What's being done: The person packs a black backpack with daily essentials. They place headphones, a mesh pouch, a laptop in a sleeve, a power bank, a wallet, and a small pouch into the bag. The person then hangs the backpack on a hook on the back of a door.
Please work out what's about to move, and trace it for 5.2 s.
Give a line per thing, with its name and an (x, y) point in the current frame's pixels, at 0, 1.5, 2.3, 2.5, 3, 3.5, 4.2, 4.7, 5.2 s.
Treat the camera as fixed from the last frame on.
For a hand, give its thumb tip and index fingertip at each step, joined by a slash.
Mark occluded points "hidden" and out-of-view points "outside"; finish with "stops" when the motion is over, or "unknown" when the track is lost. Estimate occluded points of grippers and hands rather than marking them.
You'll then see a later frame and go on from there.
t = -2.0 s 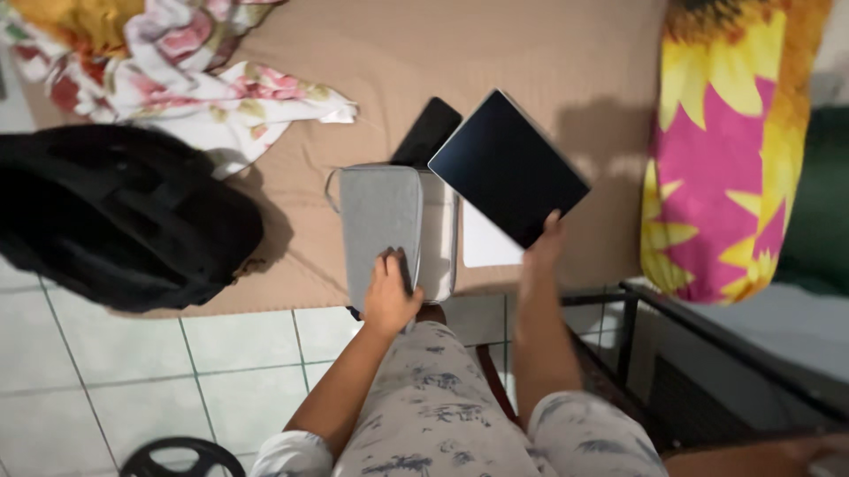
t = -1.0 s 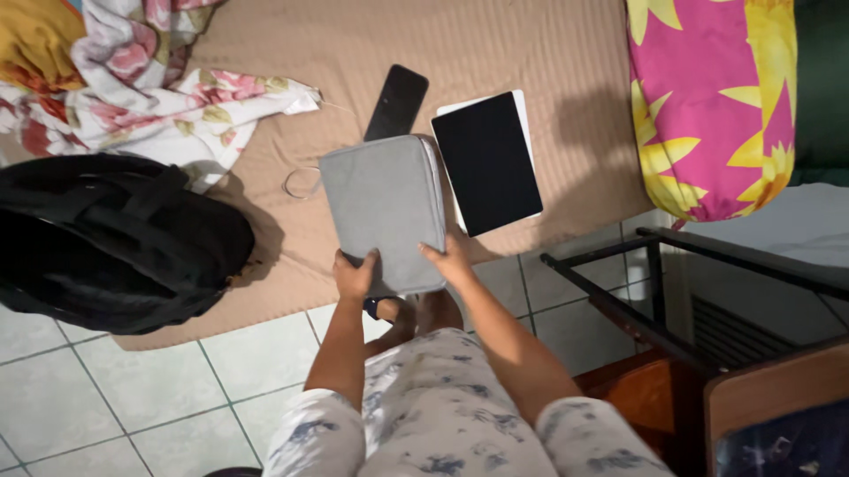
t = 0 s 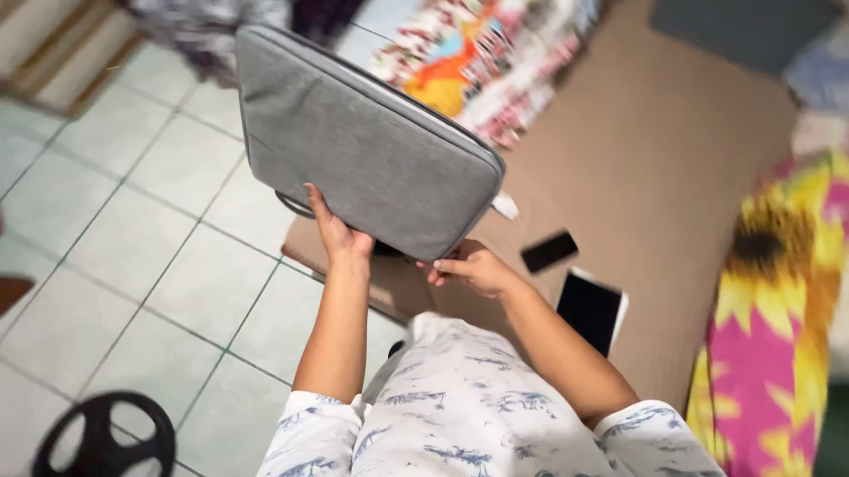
grey zippered laptop sleeve: (365, 146) outside outside outside outside outside hidden hidden hidden
left hand: (305, 188)/(336, 170) outside outside outside outside outside outside outside (125, 132)/(147, 124)
right hand: (437, 263)/(427, 262) (45, 34)/(53, 49) outside outside outside outside outside outside (110, 135)/(130, 139)

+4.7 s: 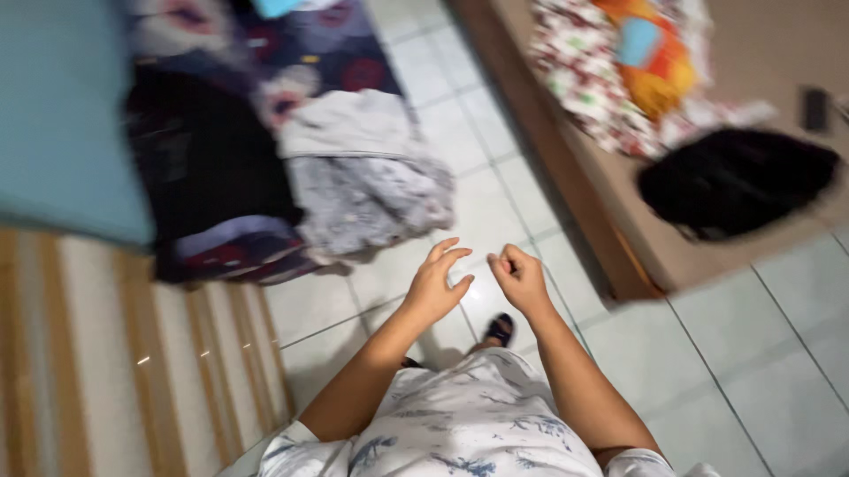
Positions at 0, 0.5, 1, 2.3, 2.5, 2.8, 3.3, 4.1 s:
black bag with handles: (736, 182) (736, 182) (736, 182) (718, 182) (703, 185) stops
light blue and white box: hidden (726, 155) (726, 155) (755, 158) (770, 175) (763, 213) (840, 235) outside
white sunglasses with rainbow lenses: hidden hidden hidden (813, 150) (813, 150) (714, 209) outside outside
left hand: (470, 279)/(468, 252) (747, 298)/(748, 275) (774, 212)/(775, 199) (812, 164)/(782, 149) (797, 172)/(769, 171) (791, 204)/(770, 205) outside outside
right hand: (491, 257)/(509, 273) (791, 303)/(785, 293) (843, 217)/(831, 215) (772, 160)/(761, 152) (778, 158)/(764, 163) (710, 219)/(705, 221) outside/(835, 161) outside

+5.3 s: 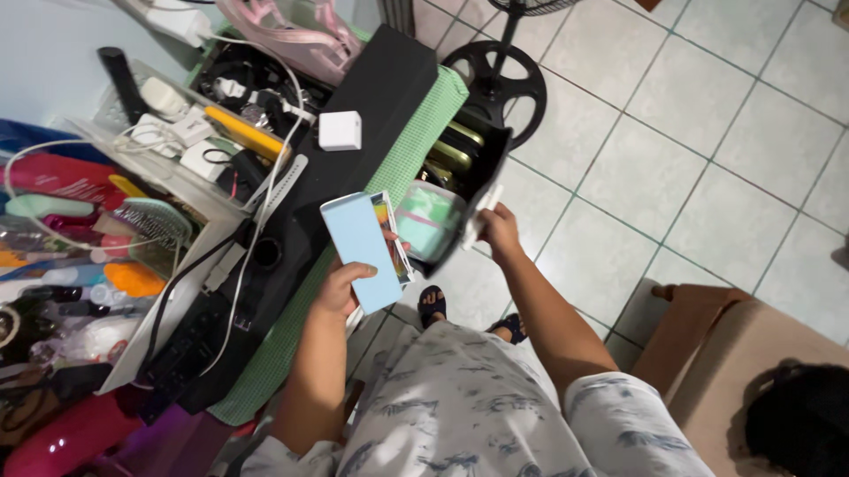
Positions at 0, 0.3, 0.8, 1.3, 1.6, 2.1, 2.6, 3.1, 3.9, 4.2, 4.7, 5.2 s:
black bag with handles: (800, 424) (800, 424) (800, 424) (800, 424) (800, 424) (800, 424) (800, 424) (800, 424) (800, 424) (800, 424) (800, 424) (836, 425)
light blue and white box: (361, 252) (413, 238) (505, 226) (430, 179) (420, 188) (416, 190) hidden hidden hidden hidden hidden hidden
white sunglasses with rainbow lenses: (391, 236) (447, 229) (550, 227) (517, 219) (475, 181) (442, 166) (449, 166) (449, 166) hidden hidden hidden hidden
black plastic drawer with white handle: (448, 192) (493, 213) (491, 209) (491, 209) (491, 209) (491, 209) (485, 212) (475, 197) (435, 181) (468, 181) hidden hidden
green checkered cloth: (338, 252) (338, 252) (338, 252) (338, 252) (338, 252) (338, 252) (338, 252) (425, 115) (358, 220) (358, 220) hidden hidden
left hand: (365, 275)/(386, 230) (413, 259)/(441, 228) (501, 241)/(537, 219) (442, 197)/(403, 174) (435, 202)/(398, 178) (414, 211)/(393, 180) (447, 197)/(448, 176) (391, 185)/(404, 139) (481, 216)/(495, 167) (664, 309)/(697, 274) (833, 459)/outside outside
right hand: (483, 214)/(479, 210) (539, 245)/(535, 244) (542, 249)/(552, 220) (528, 225)/(524, 209) (486, 185)/(483, 186) (452, 188)/(457, 172) (536, 248)/(529, 248) (515, 244)/(514, 230) (435, 226)/(429, 203) (672, 313)/(672, 295) outside (769, 431)/(769, 416)

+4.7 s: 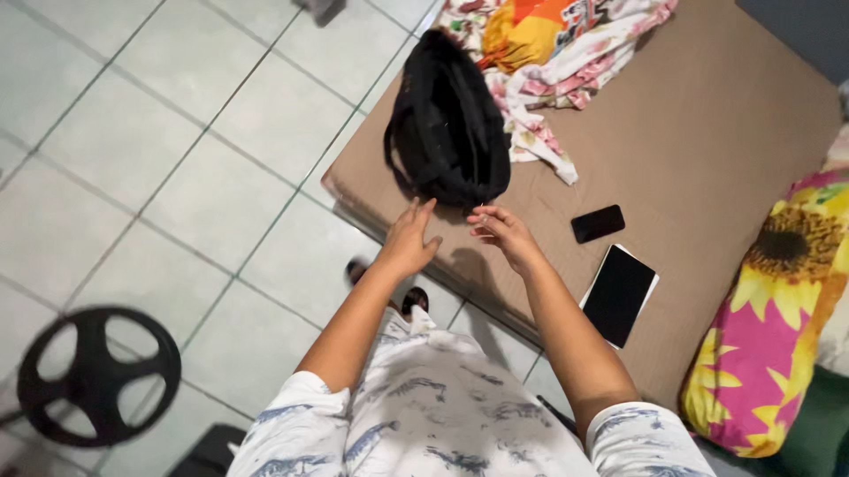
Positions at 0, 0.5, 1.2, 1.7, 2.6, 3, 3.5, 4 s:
black wallet with snap button: hidden (449, 128) (438, 105) (484, 86) outside outside hidden hidden
left hand: (437, 242)/(429, 201) (443, 162)/(432, 145) (427, 163)/(412, 133) (479, 129)/(462, 89) outside outside unknown
right hand: (485, 217)/(479, 211) (447, 203)/(437, 194) (423, 140)/(435, 112) (466, 162)/(472, 117) outside outside unknown

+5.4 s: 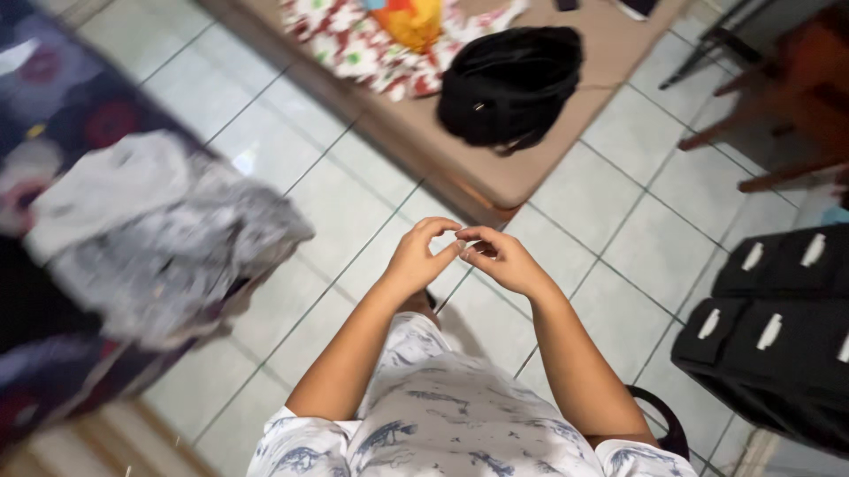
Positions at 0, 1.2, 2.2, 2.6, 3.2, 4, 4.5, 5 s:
black bag with handles: (508, 86) (500, 87) (504, 85) (514, 57) (516, 59) (543, 32) (552, 26) (525, 54)
left hand: (458, 245)/(456, 228) (496, 108)/(477, 122) (533, 124)/(518, 128) (525, 125)/(508, 139) (563, 49)/(556, 37) (623, 34)/(618, 18) (627, 29)/(617, 18) (568, 72)/(565, 65)
right hand: (465, 253)/(459, 236) (539, 101)/(533, 105) (508, 106)/(495, 108) (536, 35)/(528, 33) (567, 47)/(562, 47) (616, 43)/(605, 48) (615, 30)/(611, 40) (602, 51)/(598, 55)

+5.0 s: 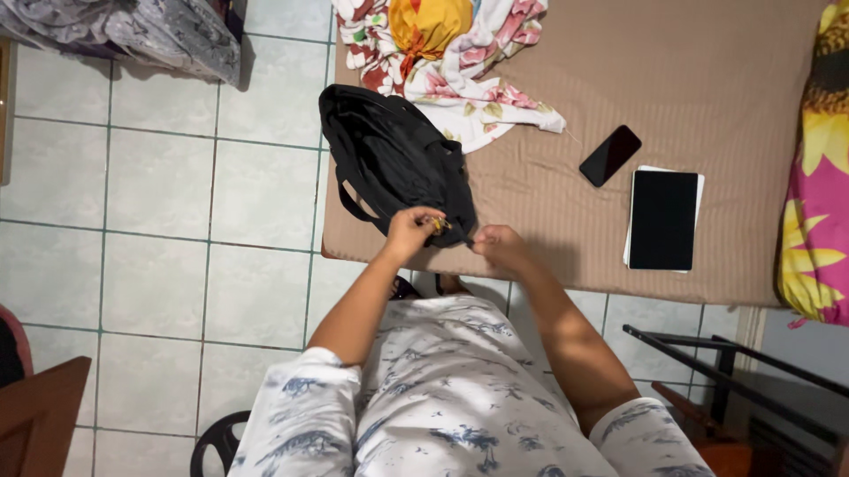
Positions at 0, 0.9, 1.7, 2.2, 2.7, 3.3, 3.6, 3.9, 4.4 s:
black bag with handles: (398, 164) (391, 172) (380, 152) (395, 154) (404, 167) (401, 158) stops
left hand: (433, 225)/(439, 217) (348, 146)/(347, 134) (331, 161)/(345, 155) (359, 154)/(345, 149) (350, 158)/(347, 152) (336, 172)/(338, 170) (352, 158)/(347, 159) (348, 155)/(345, 161) (376, 197)/(344, 180)
right hand: (472, 247)/(474, 245) (372, 163)/(382, 140) (381, 191)/(371, 174) (362, 210)/(363, 203) (405, 156)/(399, 150) (349, 163)/(347, 160) (350, 151)/(347, 145) (354, 158)/(351, 151) (399, 213)/(394, 214)

